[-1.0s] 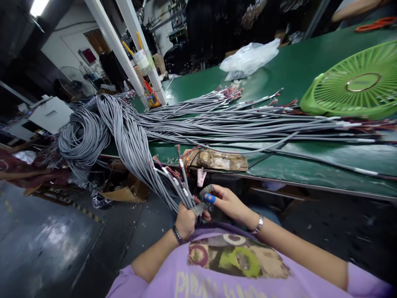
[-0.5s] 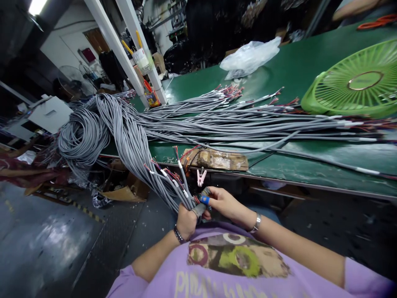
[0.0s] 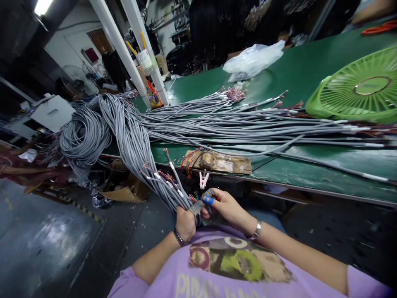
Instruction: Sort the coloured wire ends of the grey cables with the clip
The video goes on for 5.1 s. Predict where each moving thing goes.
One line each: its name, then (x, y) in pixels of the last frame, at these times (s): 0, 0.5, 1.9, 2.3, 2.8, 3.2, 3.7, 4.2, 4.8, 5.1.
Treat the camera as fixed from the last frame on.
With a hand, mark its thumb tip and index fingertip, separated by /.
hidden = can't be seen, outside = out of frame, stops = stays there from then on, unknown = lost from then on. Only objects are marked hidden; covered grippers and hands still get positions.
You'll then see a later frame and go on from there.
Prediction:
left hand: (201, 200)/(205, 209) (200, 199)/(199, 206) (204, 199)/(203, 203) (205, 194)/(205, 200) (206, 194)/(204, 200) (204, 198)/(203, 203) (203, 193)/(203, 200) (204, 195)/(204, 202) (206, 193)/(205, 202) (202, 198)/(203, 207)
right hand: (203, 198)/(207, 202) (213, 184)/(212, 193) (206, 176)/(203, 181) (206, 174)/(204, 181) (206, 174)/(203, 179) (207, 173)/(202, 180) (206, 175)/(200, 179) (205, 174)/(201, 177) (206, 174)/(200, 180) (206, 175)/(201, 182)

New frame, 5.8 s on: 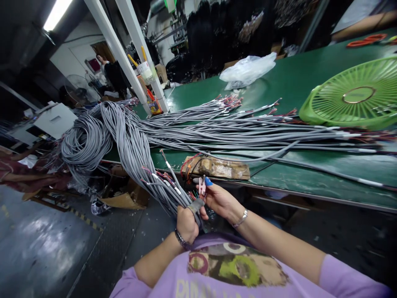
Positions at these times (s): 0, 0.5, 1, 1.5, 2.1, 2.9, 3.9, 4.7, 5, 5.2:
left hand: (200, 197)/(202, 207) (193, 199)/(196, 209) (198, 195)/(200, 204) (200, 207)/(203, 215) (201, 209)/(203, 218) (200, 206)/(201, 215) (196, 197)/(197, 204) (201, 208)/(203, 219) (204, 209)/(202, 217) (200, 207)/(198, 213)
right hand: (204, 179)/(199, 183) (204, 180)/(199, 183) (204, 180)/(200, 183) (199, 203)/(199, 206) (201, 208)/(204, 210) (207, 200)/(207, 204) (205, 179)/(199, 185) (203, 207)/(200, 208) (206, 193)/(211, 197) (212, 181)/(209, 188)

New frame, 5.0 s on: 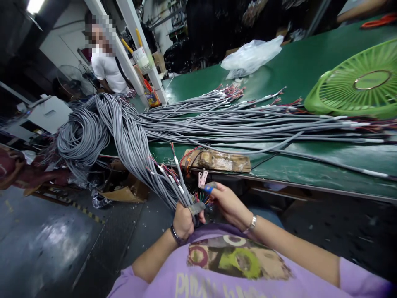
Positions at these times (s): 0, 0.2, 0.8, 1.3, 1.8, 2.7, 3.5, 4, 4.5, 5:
bundle of grey cables: (142, 164) (141, 165) (140, 164) (141, 165) (140, 172) (138, 173) (141, 176) (143, 171) (142, 167) (142, 166)
left hand: (203, 203)/(201, 210) (200, 201)/(198, 206) (201, 193)/(200, 198) (197, 199)/(197, 206) (195, 202)/(198, 208) (186, 209)/(191, 212) (200, 206)/(200, 213) (200, 205)/(201, 212) (198, 200)/(198, 205) (198, 200)/(197, 206)
right hand: (205, 187)/(210, 190) (211, 175)/(209, 181) (205, 170)/(201, 177) (212, 178)/(210, 185) (216, 193)/(212, 194) (208, 210)/(208, 215) (206, 208)/(206, 210) (203, 203)/(206, 206) (199, 200)/(202, 200) (200, 197)/(204, 202)

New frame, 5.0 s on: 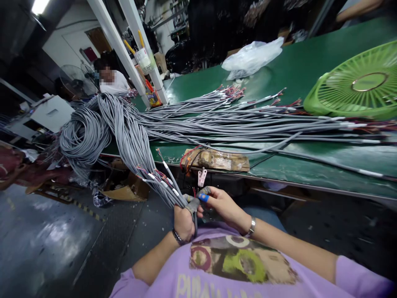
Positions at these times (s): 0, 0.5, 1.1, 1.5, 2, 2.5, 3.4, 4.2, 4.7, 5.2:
right hand: (200, 195)/(203, 199) (196, 196)/(201, 200) (209, 174)/(204, 184) (203, 172)/(199, 176) (206, 169)/(199, 177) (207, 172)/(203, 181) (208, 169)/(200, 176) (204, 169)/(199, 174) (206, 175)/(202, 179) (203, 171)/(199, 174)

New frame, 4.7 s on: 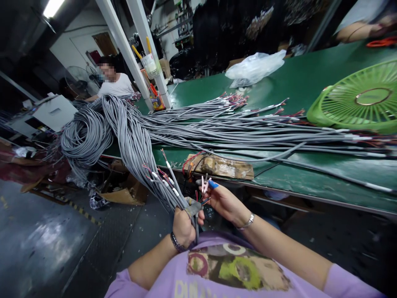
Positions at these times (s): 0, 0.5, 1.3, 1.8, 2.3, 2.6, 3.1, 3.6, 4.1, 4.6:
left hand: (199, 201)/(198, 210) (201, 198)/(201, 205) (199, 196)/(199, 203) (200, 196)/(201, 204) (201, 197)/(201, 204) (198, 202)/(198, 209) (198, 198)/(199, 205) (200, 198)/(200, 205) (199, 202)/(199, 210) (209, 212)/(209, 217)
right hand: (209, 182)/(204, 185) (206, 177)/(201, 180) (208, 180)/(201, 183) (207, 180)/(198, 183) (209, 180)/(198, 185) (213, 182)/(206, 186) (206, 177)/(202, 183) (208, 178)/(202, 180) (214, 188)/(204, 197) (203, 209)/(205, 212)

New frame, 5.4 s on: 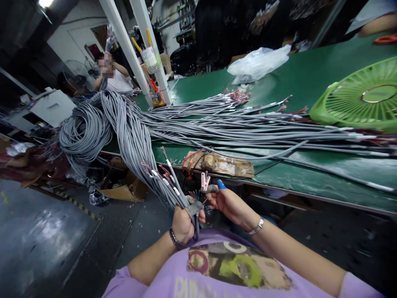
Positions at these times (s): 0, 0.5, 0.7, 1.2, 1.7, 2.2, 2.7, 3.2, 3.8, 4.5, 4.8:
right hand: (213, 183)/(208, 194) (209, 173)/(203, 184) (207, 173)/(202, 180) (212, 173)/(202, 182) (202, 198)/(202, 201) (206, 197)/(208, 202) (208, 176)/(206, 186) (210, 171)/(202, 178) (207, 186)/(202, 194) (203, 200)/(207, 203) (208, 195)/(207, 202)

